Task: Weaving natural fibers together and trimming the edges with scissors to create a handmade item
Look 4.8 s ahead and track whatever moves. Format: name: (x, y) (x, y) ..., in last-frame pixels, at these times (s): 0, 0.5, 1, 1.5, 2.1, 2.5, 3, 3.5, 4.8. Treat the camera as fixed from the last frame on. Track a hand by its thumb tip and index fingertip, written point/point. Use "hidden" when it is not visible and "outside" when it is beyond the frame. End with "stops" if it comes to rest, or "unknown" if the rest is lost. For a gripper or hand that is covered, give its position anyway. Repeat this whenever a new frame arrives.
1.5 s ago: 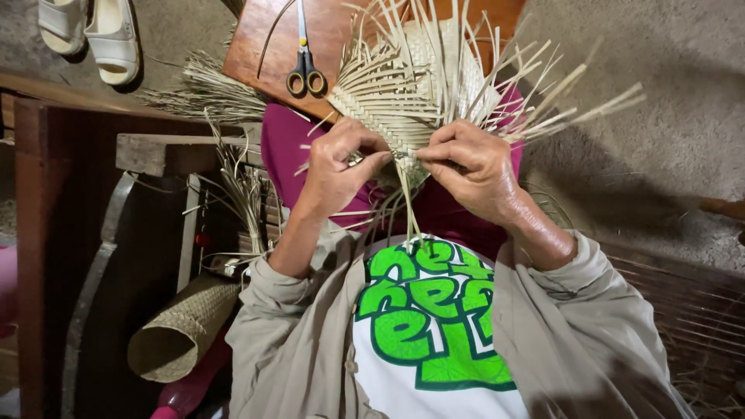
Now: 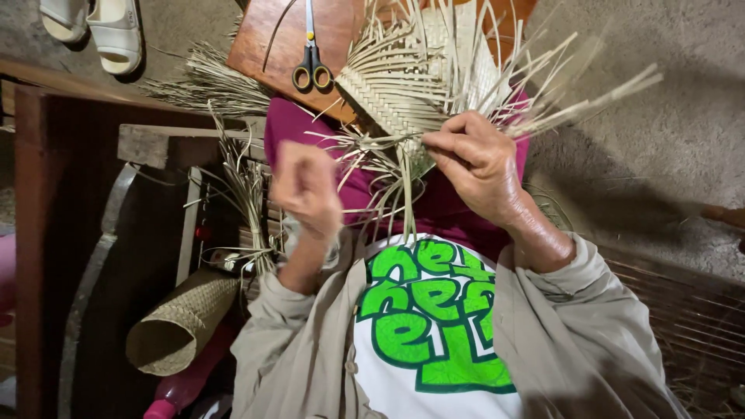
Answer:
left hand: (319, 157)/(324, 163) (415, 156)/(407, 158) (395, 144)/(387, 155) (389, 144)/(394, 155) (396, 151)/(401, 167) (402, 157)/(405, 167) (400, 141)/(400, 162) (410, 146)/(407, 165) (411, 156)/(406, 173)
right hand: (430, 149)/(421, 137) (445, 164)/(413, 143) (493, 173)/(463, 150) (455, 170)/(442, 153) (440, 163)/(417, 154) (441, 165)/(421, 161) (429, 167)/(420, 162) (428, 170)/(423, 163) (441, 171)/(432, 170)

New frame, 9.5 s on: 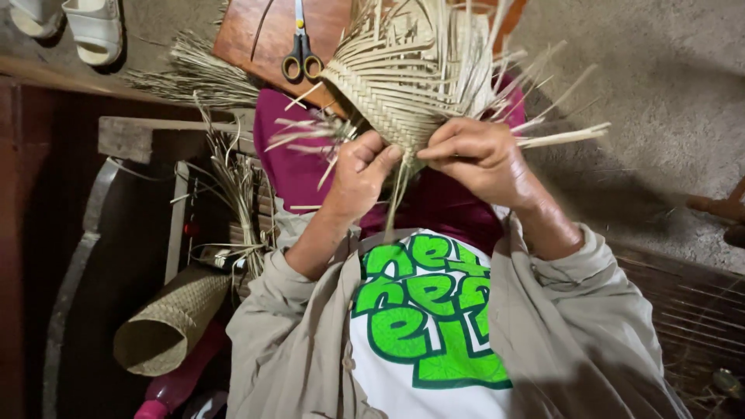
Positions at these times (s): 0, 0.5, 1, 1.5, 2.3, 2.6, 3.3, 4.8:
partly woven straw piece: (412, 79) (411, 77) (411, 75) (413, 76) (410, 78) (409, 77) (408, 78) (382, 75)
left hand: (402, 149)/(407, 153) (403, 148)/(401, 169) (399, 138)/(388, 160) (406, 152)/(411, 144) (389, 162)/(387, 158) (381, 164)/(381, 160) (388, 154)/(382, 156) (364, 129)/(362, 138)
right hand: (429, 164)/(424, 161) (429, 165)/(430, 155) (423, 155)/(423, 148) (425, 154)/(427, 145) (419, 153)/(419, 144) (418, 155)/(417, 145) (424, 154)/(410, 146) (483, 171)/(444, 148)

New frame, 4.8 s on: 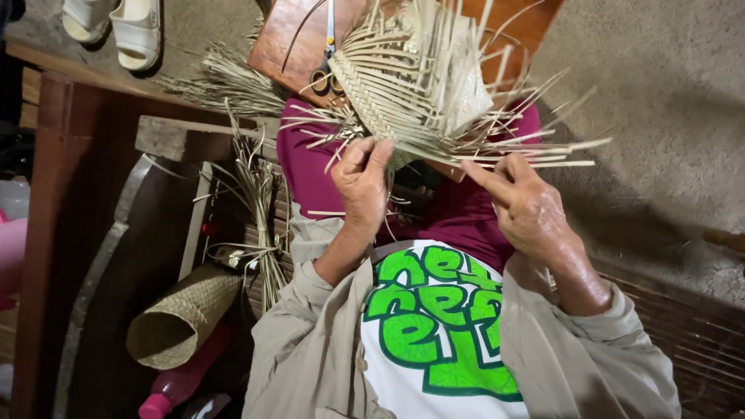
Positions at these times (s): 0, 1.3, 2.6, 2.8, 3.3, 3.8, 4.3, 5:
partly woven straw piece: (412, 93) (424, 97) (431, 102) (434, 103) stops
left hand: (391, 142)/(388, 149) (389, 143)/(389, 170) (408, 172)/(415, 164) (405, 172)/(405, 164) (414, 167)/(414, 161) (415, 169)/(408, 166) (413, 171)/(408, 169) (414, 157)/(398, 155)
right hand: (500, 191)/(464, 166) (439, 167)/(418, 156) (441, 172)/(433, 166) (442, 170)/(434, 163) (444, 170)/(435, 166) (441, 172)/(438, 171) (440, 172)/(438, 170) (436, 167)/(425, 163)

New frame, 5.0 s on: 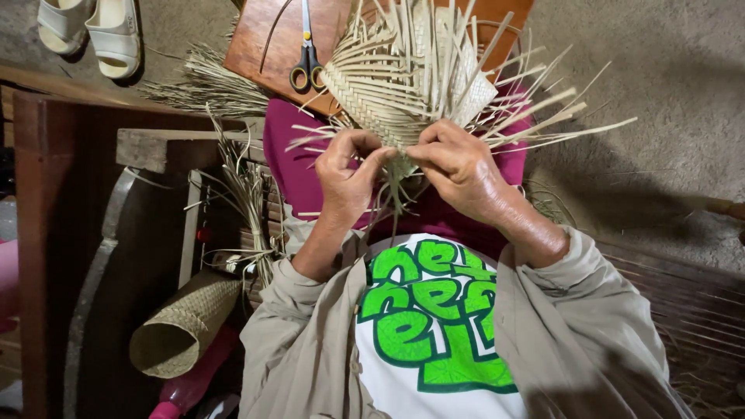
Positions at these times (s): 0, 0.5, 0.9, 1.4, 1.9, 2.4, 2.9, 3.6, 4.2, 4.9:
partly woven straw piece: (410, 86) (397, 84) (392, 82) (404, 87) (403, 86) (405, 86) (410, 85) (410, 84) (407, 84) (417, 95)
left hand: (394, 150)/(378, 149) (401, 163)/(384, 152) (381, 139)/(375, 145) (384, 143)/(386, 156) (384, 144)/(390, 155) (387, 148)/(390, 169) (389, 142)/(385, 164) (382, 184)/(387, 187) (386, 168)/(385, 168) (301, 71)/(299, 70)
right hand: (417, 158)/(405, 155) (416, 157)/(387, 143) (487, 159)/(460, 142) (444, 163)/(424, 146) (432, 157)/(403, 146) (424, 157)/(404, 155) (418, 158)/(412, 159) (411, 156)/(414, 153) (415, 158)/(413, 153) (424, 162)/(417, 157)

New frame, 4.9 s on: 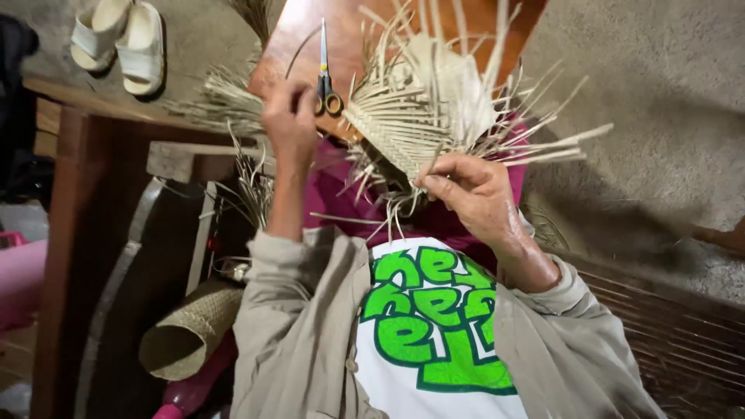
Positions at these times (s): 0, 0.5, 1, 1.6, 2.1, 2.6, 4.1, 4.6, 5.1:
partly woven straw piece: (421, 116) (452, 118) (446, 119) (427, 119) (434, 127) (449, 135) (444, 139) (426, 140) (421, 140)
black and yellow scissors: (325, 79) (339, 78) (374, 187) (398, 196) (398, 186) (326, 72) (339, 82) stops
left hand: (315, 90)/(313, 90) (340, 107)/(331, 105) (389, 207)/(379, 178) (412, 230)/(402, 190) (407, 213)/(405, 190) (325, 91)/(310, 88) (433, 191)/(440, 183) (404, 206)/(403, 202) (390, 209)/(389, 205)
right hand: (426, 178)/(419, 173) (429, 163)/(425, 156) (425, 160)/(422, 158) (414, 167)/(413, 163) (419, 165)/(418, 164) (459, 218)/(460, 201) (453, 192)/(447, 178) (434, 200)/(433, 189) (429, 205)/(429, 194)

